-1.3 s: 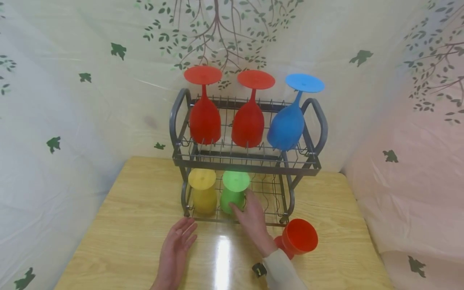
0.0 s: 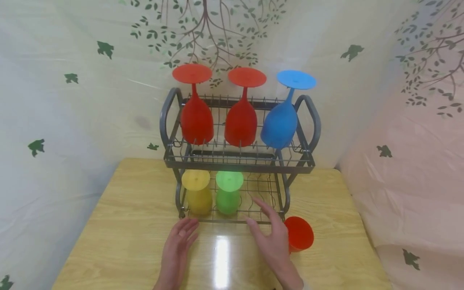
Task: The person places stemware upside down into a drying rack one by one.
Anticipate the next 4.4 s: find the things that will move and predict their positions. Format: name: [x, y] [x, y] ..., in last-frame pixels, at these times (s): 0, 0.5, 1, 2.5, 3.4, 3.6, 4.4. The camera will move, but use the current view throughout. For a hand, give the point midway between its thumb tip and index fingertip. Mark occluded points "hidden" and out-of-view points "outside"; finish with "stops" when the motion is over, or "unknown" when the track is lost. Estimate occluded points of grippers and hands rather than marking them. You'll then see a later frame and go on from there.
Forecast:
red plastic wine glass: [297, 236] [297, 236] [297, 236] [297, 236] [286, 237] [280, 238] [252, 244]
left hand: [189, 224] [189, 219] [196, 218] [214, 217] [220, 221] [226, 224] [242, 233]
right hand: [252, 208] [280, 212] [304, 216] [306, 233] [291, 234] [284, 234] [258, 239]

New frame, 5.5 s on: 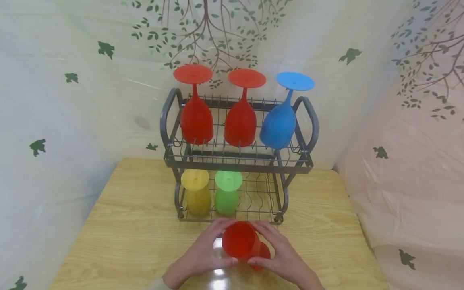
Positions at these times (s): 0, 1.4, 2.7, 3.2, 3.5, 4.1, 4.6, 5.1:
red plastic wine glass: [244, 244] [237, 232] [249, 228] [252, 228] [254, 226] [269, 210] [265, 202] [262, 197]
left hand: [238, 239] [213, 228] [229, 227] [231, 228] [231, 225] [208, 227] [194, 226] [190, 227]
right hand: [249, 239] [289, 232] [259, 233] [255, 229] [259, 227] [270, 211] [265, 205] [262, 196]

